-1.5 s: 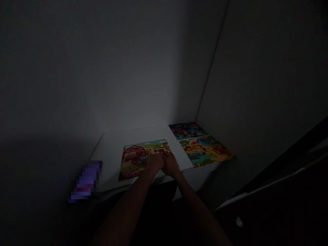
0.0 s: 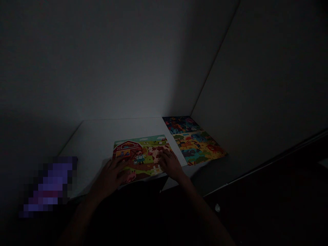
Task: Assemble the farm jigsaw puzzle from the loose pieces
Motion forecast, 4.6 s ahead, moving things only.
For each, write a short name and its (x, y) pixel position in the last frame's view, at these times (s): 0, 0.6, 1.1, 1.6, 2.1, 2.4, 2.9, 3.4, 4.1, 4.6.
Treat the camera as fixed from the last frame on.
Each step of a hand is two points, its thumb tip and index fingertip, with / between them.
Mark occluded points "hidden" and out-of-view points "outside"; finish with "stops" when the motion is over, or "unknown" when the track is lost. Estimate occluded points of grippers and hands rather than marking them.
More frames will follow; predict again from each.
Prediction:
dark blue jigsaw puzzle: (182, 124) (182, 124) (182, 124) (182, 124) (181, 124) (182, 125) (181, 125) (176, 125) (164, 126) (159, 126)
left hand: (127, 170)/(130, 161) (128, 174)/(131, 164) (129, 175)/(130, 162) (128, 176)/(130, 163) (128, 177)/(130, 162) (127, 177)/(130, 163) (127, 178)/(129, 164) (128, 176)/(130, 163) stops
right hand: (160, 160)/(158, 153) (164, 161)/(161, 155) (166, 162)/(162, 156) (167, 159)/(164, 156) (179, 127)/(179, 127) (180, 125)/(185, 125) (178, 126)/(184, 124) (172, 126)/(178, 124) (162, 128)/(169, 125) (155, 129)/(163, 126)

